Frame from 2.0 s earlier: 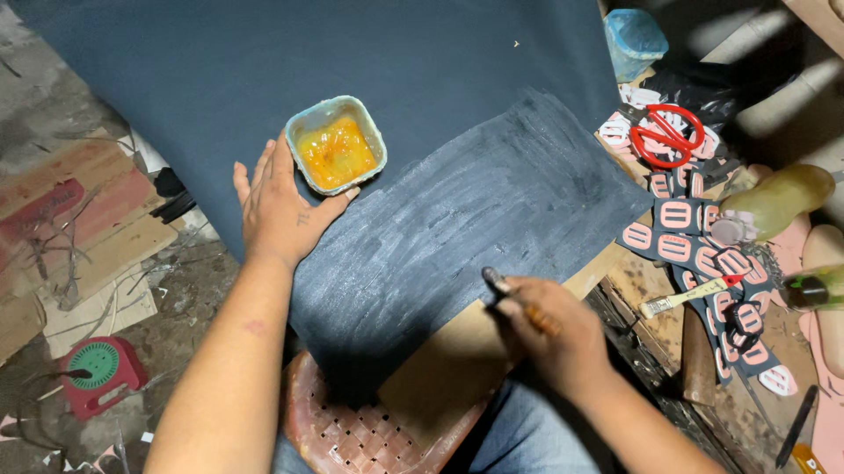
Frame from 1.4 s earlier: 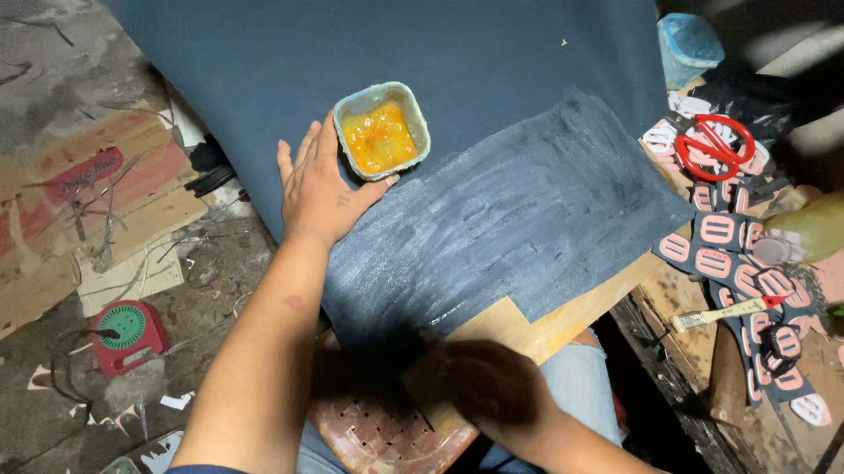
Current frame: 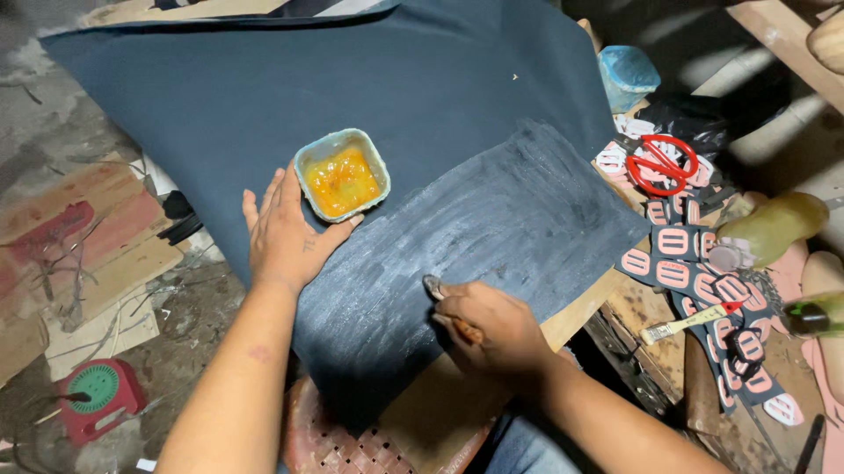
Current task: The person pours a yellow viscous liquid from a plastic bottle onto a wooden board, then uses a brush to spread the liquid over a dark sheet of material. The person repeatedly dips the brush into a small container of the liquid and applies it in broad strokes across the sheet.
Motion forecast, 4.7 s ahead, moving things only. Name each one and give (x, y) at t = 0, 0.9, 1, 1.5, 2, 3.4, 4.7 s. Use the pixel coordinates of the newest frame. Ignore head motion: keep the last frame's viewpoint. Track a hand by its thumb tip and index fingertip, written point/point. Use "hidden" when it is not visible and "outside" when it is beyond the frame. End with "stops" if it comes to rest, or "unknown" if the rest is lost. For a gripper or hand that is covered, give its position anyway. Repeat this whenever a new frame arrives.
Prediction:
orange-handled glue brush: (452, 311) (621, 226) (597, 260) (739, 194) (681, 198) (367, 141) (572, 105)
small light-blue tub of yellow glue: (342, 175) (342, 175) (342, 175) (342, 175) (342, 175) (346, 152) (348, 151)
left hand: (360, 222)/(294, 160) (357, 223)/(291, 161) (357, 223)/(292, 163) (354, 224)/(294, 167) (357, 223)/(294, 164) (341, 196)/(309, 160) (316, 198)/(306, 168)
right hand: (451, 307)/(454, 298) (594, 237)/(601, 228) (584, 263)/(590, 253) (722, 194)/(732, 187) (667, 196)/(677, 195) (363, 153)/(359, 142) (565, 99)/(567, 100)

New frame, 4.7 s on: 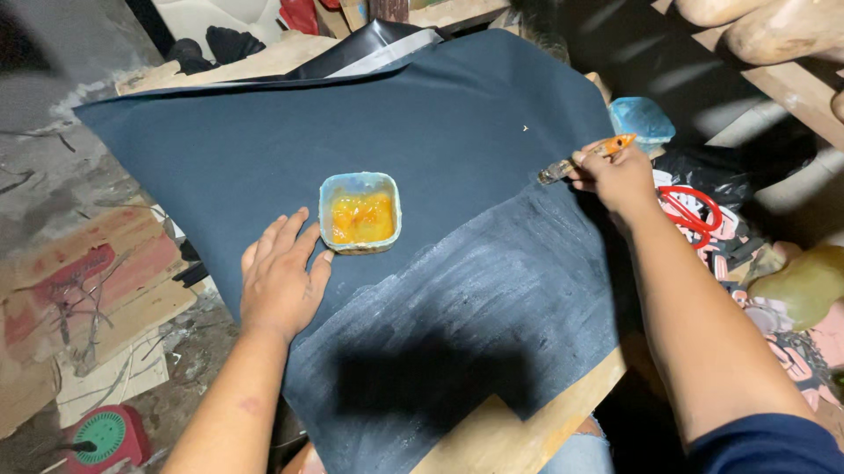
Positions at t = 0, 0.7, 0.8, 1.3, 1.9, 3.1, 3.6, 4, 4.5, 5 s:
orange-handled glue brush: (585, 158) (507, 193) (528, 163) (373, 190) (517, 108) (424, 239) (424, 257) (345, 304) (471, 212) (574, 137)
large dark blue-grey sheet: (402, 217) (402, 217) (402, 217) (402, 217) (402, 217) (393, 238) (381, 250) (384, 245) stops
left hand: (326, 256)/(318, 225) (327, 256)/(319, 224) (327, 256)/(318, 223) (350, 265)/(320, 219) (345, 255)/(315, 215) (234, 272)/(212, 262) (250, 309)/(264, 318) (251, 308)/(265, 321) (250, 316)/(265, 323) (241, 320)/(246, 346)
right hand: (578, 152)/(580, 153) (507, 190)/(508, 194) (526, 157)/(524, 162) (375, 203)/(376, 187) (521, 99)/(521, 101) (415, 242)/(420, 232) (415, 258)/(425, 253) (342, 300)/(353, 296) (465, 208)/(478, 207) (566, 137)/(573, 133)

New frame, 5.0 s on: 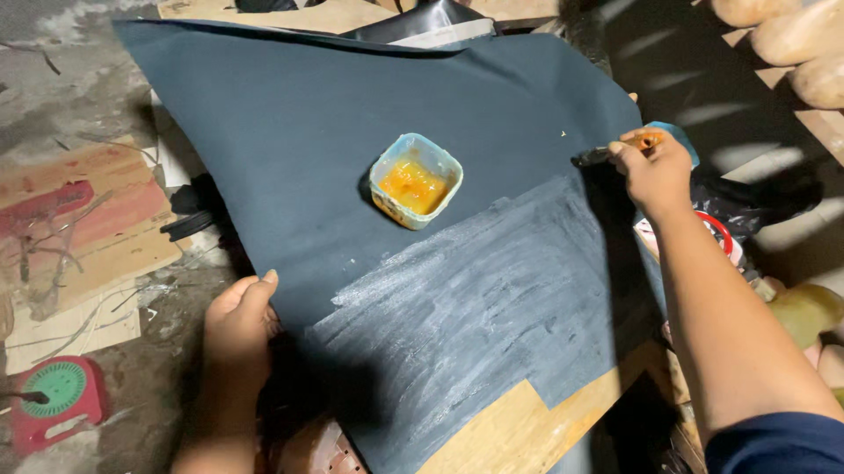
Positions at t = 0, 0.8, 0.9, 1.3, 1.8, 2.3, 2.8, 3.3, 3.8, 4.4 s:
orange-handled glue brush: (615, 150) (561, 186) (560, 153) (431, 163) (466, 147) (371, 275) (357, 275) (335, 295) (374, 274) (638, 233)
left hand: (270, 276)/(272, 304) (271, 272)/(268, 306) (273, 273)/(281, 298) (280, 273)/(294, 290) (287, 276)/(302, 292) (295, 277)/(307, 294) (286, 276)/(297, 300) (282, 274)/(295, 301) (284, 276)/(299, 298) (272, 280)/(287, 293)
right hand: (608, 149)/(614, 146) (564, 179)/(568, 174) (554, 154)/(557, 145) (427, 177)/(433, 160) (468, 150)/(471, 139) (385, 281)/(376, 264) (360, 286)/(352, 273) (351, 302)/(341, 287) (379, 287)/(373, 272) (628, 194)/(620, 193)

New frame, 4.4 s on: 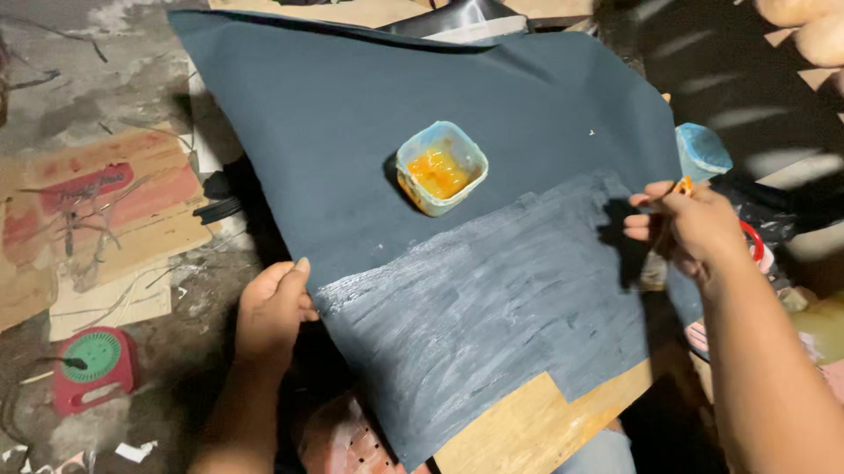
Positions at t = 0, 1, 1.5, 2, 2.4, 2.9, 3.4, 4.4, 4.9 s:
orange-handled glue brush: (666, 234) (711, 133) (498, 230) (402, 284) (428, 290) (570, 195) (489, 233) (507, 129) (698, 141)
small light-blue tub of yellow glue: (440, 167) (440, 167) (440, 167) (440, 167) (440, 167) (440, 167) (440, 167) (460, 171) (447, 168)
large dark blue-grey sheet: (468, 211) (490, 206) (495, 205) (497, 209) (499, 209) (495, 210) (494, 210) (485, 195) (485, 195)
left hand: (303, 262)/(316, 275) (343, 264)/(335, 281) (352, 257)/(352, 270) (350, 257)/(351, 272) (350, 257)/(351, 272) (347, 258)/(350, 273) (345, 260)/(345, 278) (469, 219)/(413, 140) (419, 212)/(399, 143)
right hand: (658, 195)/(649, 194) (676, 128)/(676, 140) (487, 235)/(491, 230) (392, 294)/(395, 290) (433, 289)/(427, 294) (559, 197)/(560, 195) (489, 228)/(485, 234) (515, 127)/(514, 129) (689, 136)/(689, 134)

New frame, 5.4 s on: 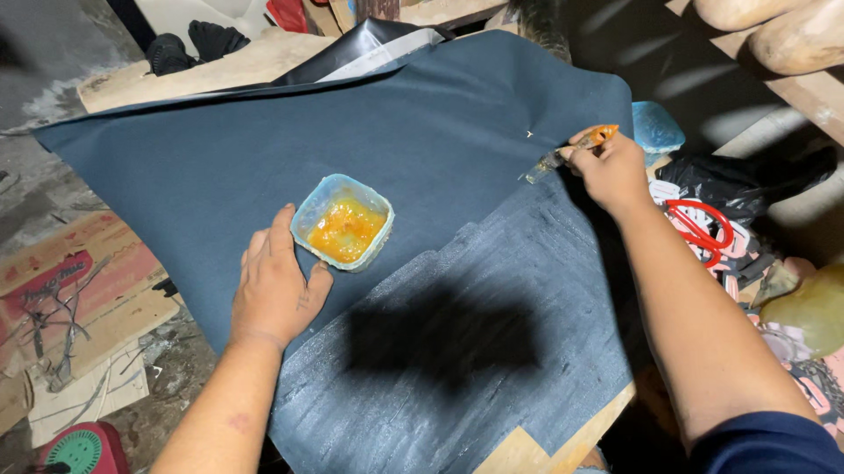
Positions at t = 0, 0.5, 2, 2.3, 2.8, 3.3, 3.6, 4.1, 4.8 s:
orange-handled glue brush: (570, 154) (527, 181) (515, 178) (568, 145) (601, 160) (468, 227) (494, 194) (364, 300) (484, 292)
left hand: (323, 267)/(286, 206) (320, 263)/(285, 204) (320, 262)/(286, 206) (320, 262)/(287, 207) (321, 263)/(288, 207) (319, 262)/(284, 204) (315, 259)/(281, 202) (301, 250)/(270, 196) (296, 256)/(277, 205)
right hand: (568, 152)/(573, 148) (517, 188)/(516, 185) (503, 184)/(507, 180) (556, 152)/(561, 147) (584, 173)/(586, 169) (466, 223)/(461, 228) (478, 196)/(480, 198) (358, 303)/(361, 299) (473, 295)/(475, 288)

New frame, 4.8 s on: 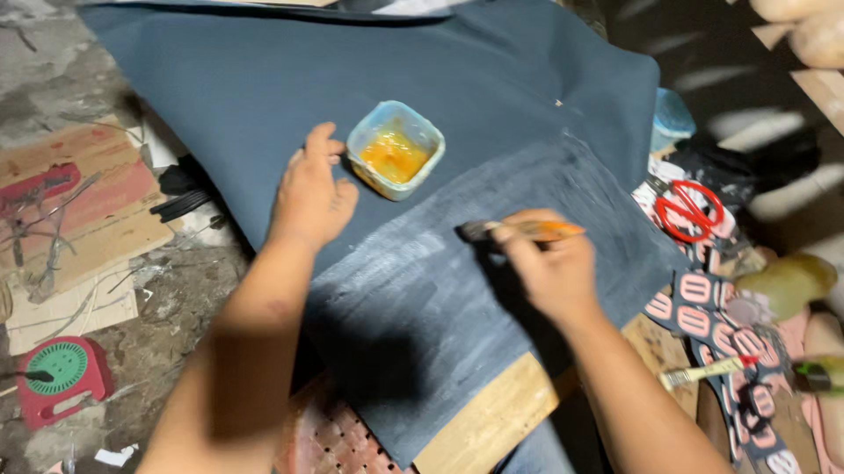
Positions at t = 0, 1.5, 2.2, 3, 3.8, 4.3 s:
orange-handled glue brush: (520, 232) (746, 379) (646, 115) outside (726, 242) (772, 234)
large dark blue-grey sheet: (443, 178) (460, 189) (451, 173) (462, 163) stops
red-handled scissors: (682, 207) (682, 207) (682, 207) (682, 207) (682, 207) (712, 189)
left hand: (339, 181)/(328, 128) (299, 308)/(273, 293) (298, 220)/(265, 197) (301, 346)/(257, 336) (344, 425)/(315, 390) (384, 423)/(386, 394)
right hand: (510, 233)/(510, 228) (744, 364)/(724, 333) (638, 126)/(650, 117) outside/(830, 306) (713, 235)/(699, 222) (733, 202)/(731, 194)

